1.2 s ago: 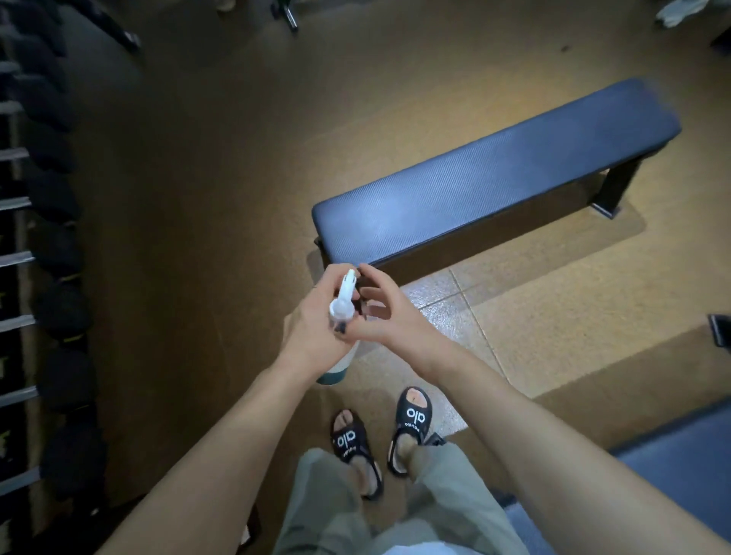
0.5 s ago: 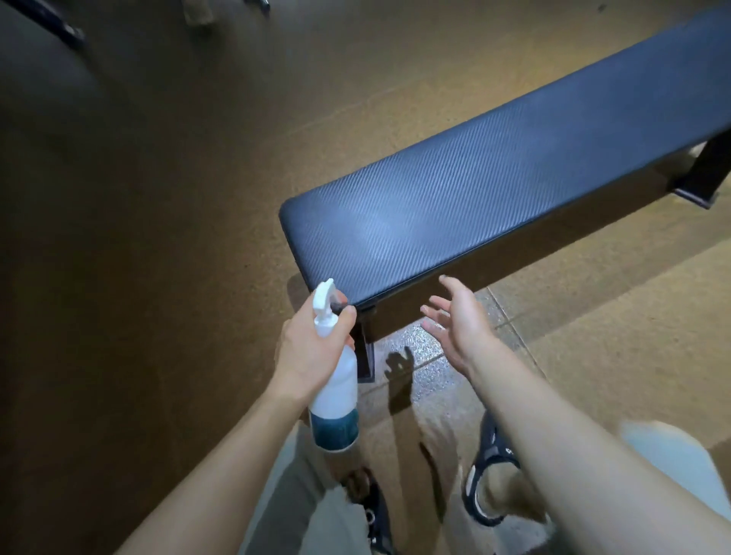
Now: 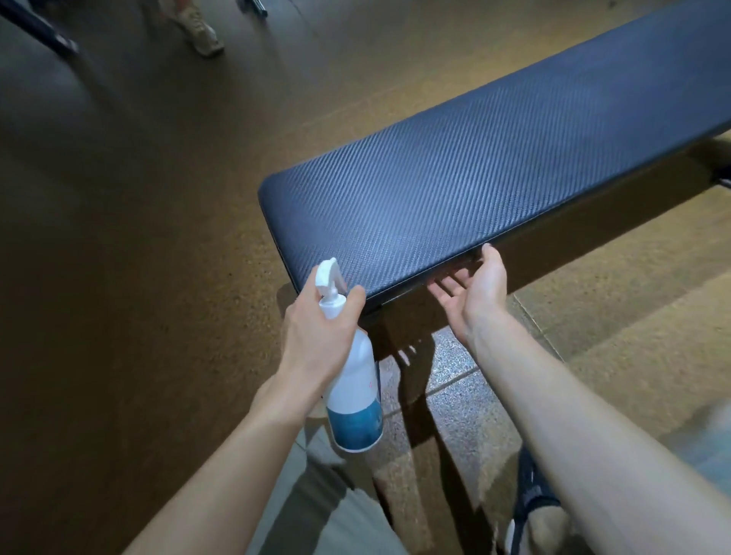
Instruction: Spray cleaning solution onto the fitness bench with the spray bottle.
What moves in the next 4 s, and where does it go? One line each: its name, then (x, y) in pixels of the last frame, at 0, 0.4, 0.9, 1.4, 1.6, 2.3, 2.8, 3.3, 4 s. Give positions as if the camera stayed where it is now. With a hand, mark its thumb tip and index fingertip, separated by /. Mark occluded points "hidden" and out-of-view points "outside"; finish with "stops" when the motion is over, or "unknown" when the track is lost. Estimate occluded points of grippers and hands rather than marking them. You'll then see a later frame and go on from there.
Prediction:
white spray bottle with teal label: (348, 368) (379, 352) (481, 294) (594, 245) (644, 208) (711, 144) outside outside outside
left hand: (362, 287)/(350, 297) (405, 263)/(386, 275) (512, 211)/(491, 223) (622, 166)/(595, 179) (667, 130)/(642, 149) outside outside outside outside
right hand: (478, 250)/(469, 256) (484, 247)/(475, 252) (586, 197)/(597, 191) (636, 176)/(664, 146) (677, 163)/(698, 135) outside outside outside outside

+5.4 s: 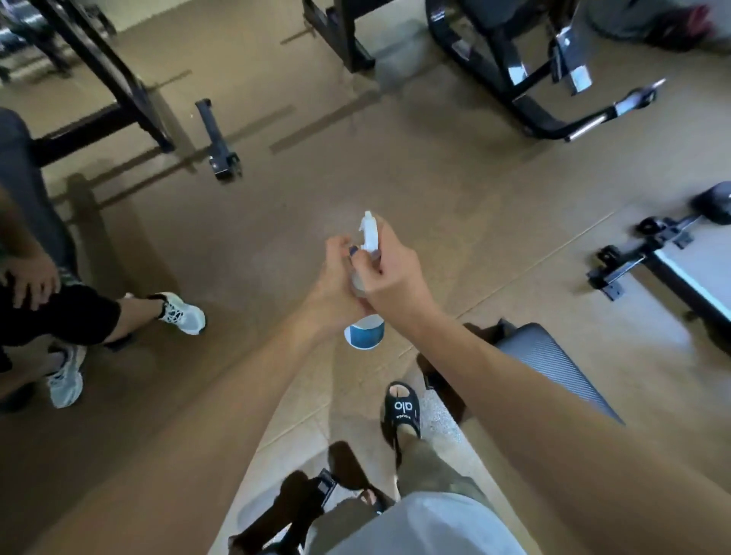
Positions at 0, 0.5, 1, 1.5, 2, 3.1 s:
white spray bottle with teal label: (365, 292) (457, 120) (547, 39) outside outside (728, 152)
left hand: (387, 306)/(358, 254) (478, 137)/(463, 109) (543, 60)/(553, 31) (687, 7)/outside outside (724, 139)/(727, 135)
right hand: (363, 253)/(362, 223) (461, 71)/(463, 62) outside outside outside outside

